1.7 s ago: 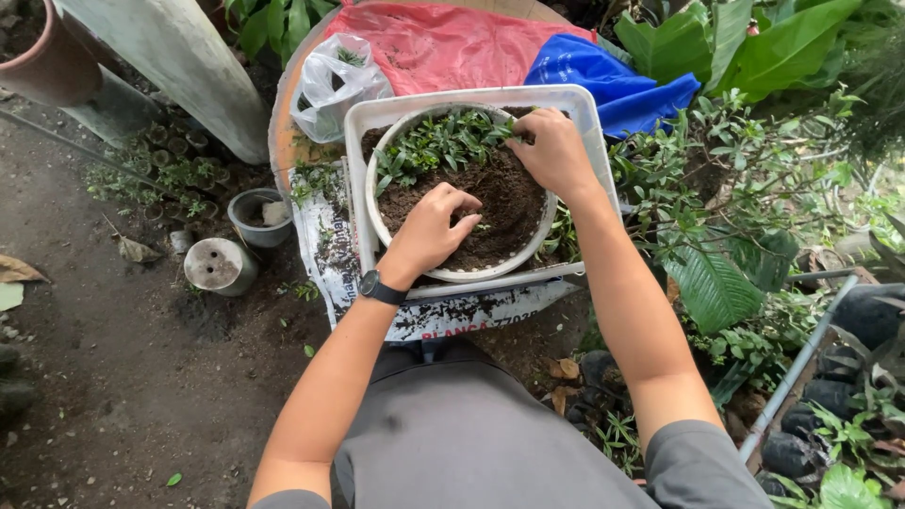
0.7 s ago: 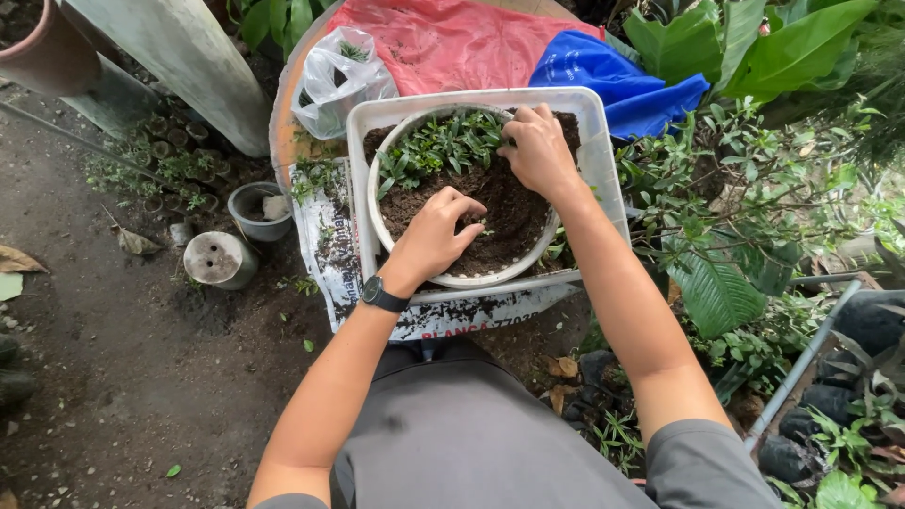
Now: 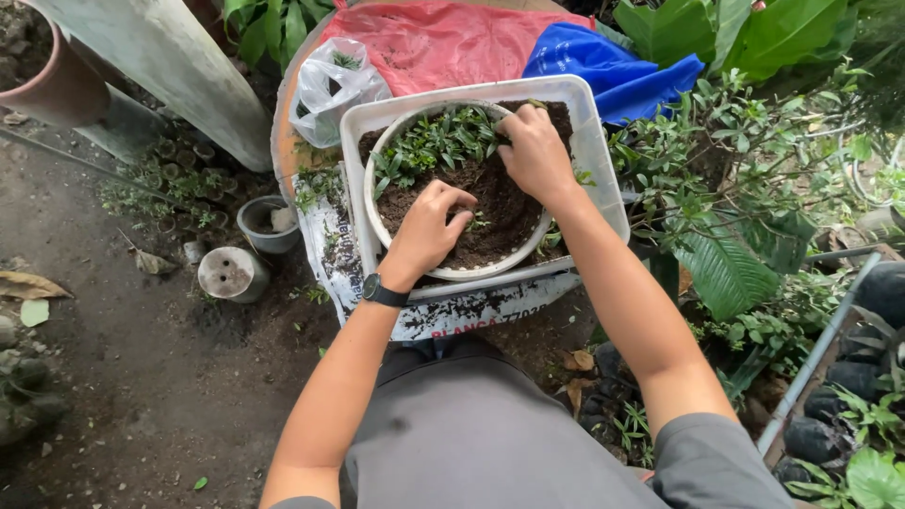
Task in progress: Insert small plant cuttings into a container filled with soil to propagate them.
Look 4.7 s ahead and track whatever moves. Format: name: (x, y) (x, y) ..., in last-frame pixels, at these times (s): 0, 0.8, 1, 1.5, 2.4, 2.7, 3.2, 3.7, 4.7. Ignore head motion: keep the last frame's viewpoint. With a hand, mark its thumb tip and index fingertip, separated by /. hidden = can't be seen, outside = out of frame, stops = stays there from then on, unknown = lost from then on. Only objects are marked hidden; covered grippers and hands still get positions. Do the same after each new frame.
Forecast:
tiny green sprig: (477, 222) (481, 229) hidden hidden (424, 194) (436, 189) (442, 195) (420, 182) (386, 186)
left hand: (470, 214)/(471, 202) (475, 222)/(475, 211) (471, 222)/(475, 211) (475, 228)/(473, 221) (421, 204)/(415, 201) (434, 204)/(428, 204) (437, 208)/(432, 200) (378, 208)/(384, 212) (396, 233)/(397, 225)
right hand: (506, 149)/(504, 134) (495, 203)/(492, 193) (494, 198)/(483, 171) (516, 173)/(505, 160) (561, 229)/(572, 223) (536, 209)/(534, 198) (452, 199)/(444, 180) (432, 187)/(427, 178) (401, 188)/(392, 170)

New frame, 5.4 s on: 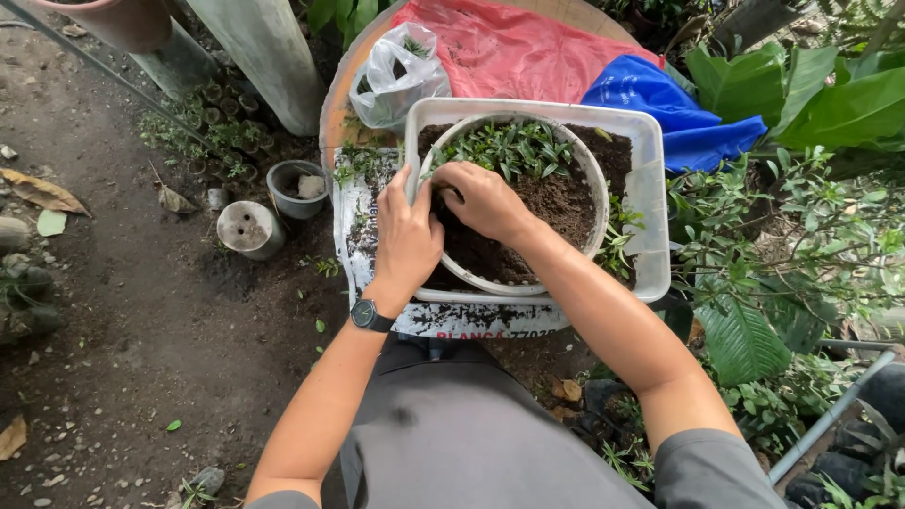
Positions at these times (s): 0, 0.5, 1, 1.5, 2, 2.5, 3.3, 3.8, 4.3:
cutting with long pointed leaves: hidden hidden hidden hidden hidden hidden (632, 220) (498, 204) (501, 206)
left hand: (430, 218)/(424, 180) (432, 217)/(419, 174) (431, 218)/(420, 175) (435, 217)/(427, 188) (447, 224)/(442, 208) (497, 244)/(497, 228) (491, 220)/(496, 208) (493, 228)/(494, 207) (486, 224)/(487, 212)
right hand: (445, 193)/(438, 177) (441, 194)/(434, 174) (445, 199)/(433, 173) (464, 240)/(460, 210) (508, 219)/(496, 201) (565, 257)/(552, 247) (664, 226)/(659, 212) (517, 221)/(517, 209) (511, 225)/(514, 221)

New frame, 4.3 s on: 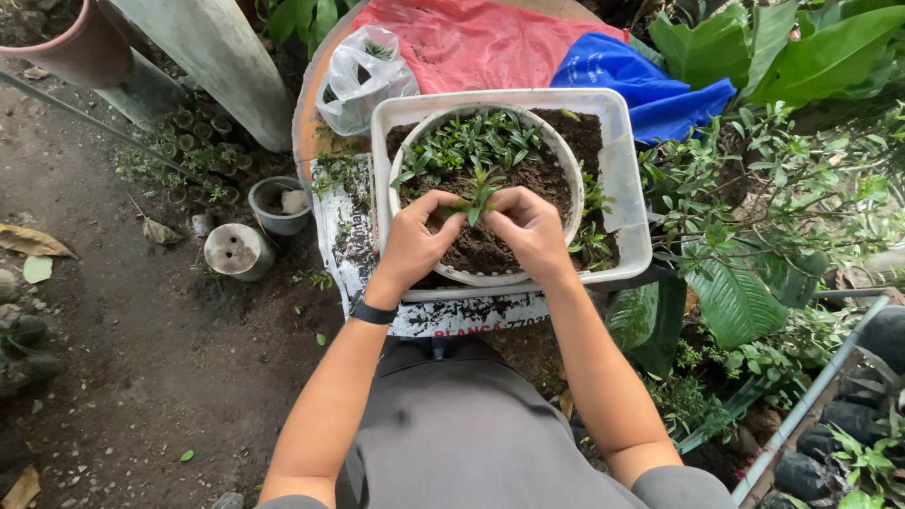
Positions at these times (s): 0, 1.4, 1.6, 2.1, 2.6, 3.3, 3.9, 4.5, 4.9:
cutting with long pointed leaves: (477, 198) (483, 213) (484, 210) (458, 170) (422, 174) stops
left hand: (462, 217)/(463, 205) (473, 231)/(466, 219) (473, 231)/(467, 220) (433, 217)/(431, 199) (432, 219)/(423, 196) (430, 218)/(422, 203) stops
right hand: (489, 215)/(491, 211) (482, 226)/(486, 212) (484, 226)/(489, 214) (460, 182)/(459, 167) (436, 189)/(432, 176) (434, 191)/(421, 165) (433, 192)/(418, 160) (434, 193)/(417, 150) (489, 242)/(502, 235)

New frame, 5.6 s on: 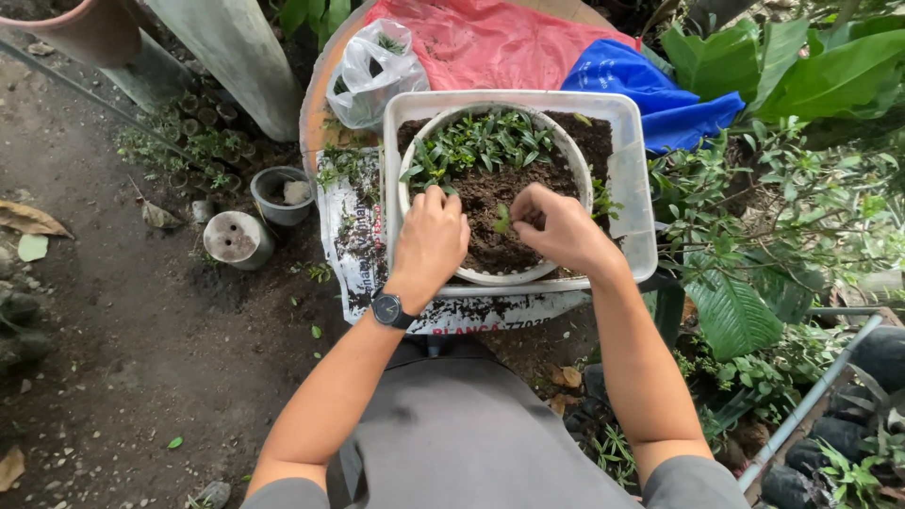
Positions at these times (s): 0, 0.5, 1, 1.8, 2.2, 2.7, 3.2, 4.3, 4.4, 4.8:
small light green cutting: (502, 219) (473, 165) (452, 169) (449, 166) (450, 164) (450, 162) (450, 162) (450, 169) hidden hidden
right hand: (516, 228)/(518, 212) (478, 184)/(473, 147) (460, 170)/(451, 160) (456, 177)/(449, 155) (456, 174)/(451, 156) (455, 173)/(452, 148) (457, 176)/(452, 151) (466, 176)/(461, 165) (463, 182)/(459, 172) (458, 189)/(459, 179)

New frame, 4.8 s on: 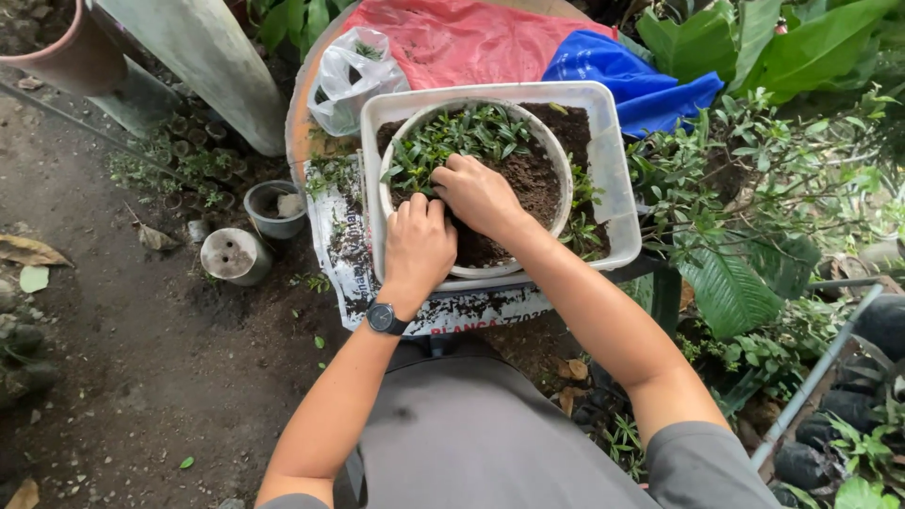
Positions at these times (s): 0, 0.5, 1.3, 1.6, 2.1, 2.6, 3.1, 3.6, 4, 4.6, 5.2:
yellow-green leafy stem cutting: hidden (582, 231) (572, 236) (589, 221) (514, 208) (462, 189) (479, 203) (485, 192) (482, 189) (481, 198) (483, 203)
left hand: (447, 225)/(437, 215) (448, 222)/(440, 216) (479, 222)/(475, 207) (477, 220)/(477, 208) (485, 229)/(488, 207) (460, 208)/(453, 203) (459, 219)/(458, 207) (450, 210)/(451, 209) (459, 212)/(461, 205) (461, 222)/(459, 219) (468, 228)/(457, 227)
right hand: (440, 192)/(441, 183) (453, 191)/(457, 186) (573, 255)/(578, 223) (595, 235)/(589, 220) (517, 215)/(511, 200) (495, 181)/(493, 169) (470, 216)/(464, 191) (481, 198)/(480, 194) (478, 200)/(475, 192) (479, 208)/(475, 201) (480, 209)/(480, 202)

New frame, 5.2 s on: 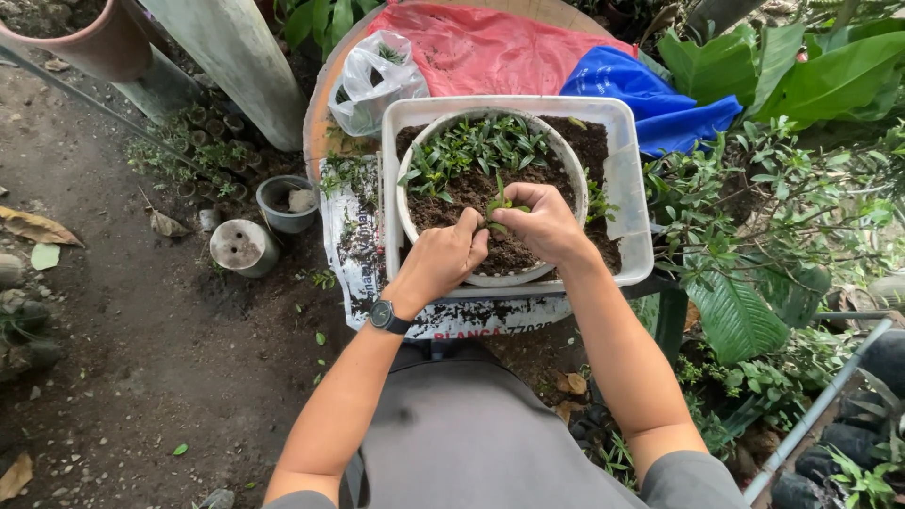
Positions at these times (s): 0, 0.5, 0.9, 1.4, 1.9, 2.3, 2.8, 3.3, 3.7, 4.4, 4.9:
yellow-green leafy stem cutting: (499, 206) (506, 168) (461, 168) (453, 174) (447, 174) (441, 176) (461, 175) stops
bright green narrow-leaved cutting: hidden hidden hidden hidden hidden hidden hidden (599, 197) (601, 193) (585, 168) (512, 210)
left hand: (483, 231)/(472, 229) (350, 235)/(344, 241) (388, 237)/(388, 223) (460, 238)/(462, 227) (458, 238)/(460, 228) (457, 238)/(459, 231) (464, 233)/(466, 218) (471, 221)/(473, 195) (474, 216)/(470, 184) (472, 218)/(468, 186) (479, 214)/(481, 192)
right hand: (496, 213)/(496, 206) (500, 179)/(498, 167) (463, 179)/(463, 164) (456, 184)/(464, 176) (456, 186)/(461, 182) (457, 184)/(455, 180) (520, 159)/(531, 140) (612, 180)/(613, 174) (610, 182)/(605, 170) (602, 157)/(601, 150) (543, 204)/(536, 192)

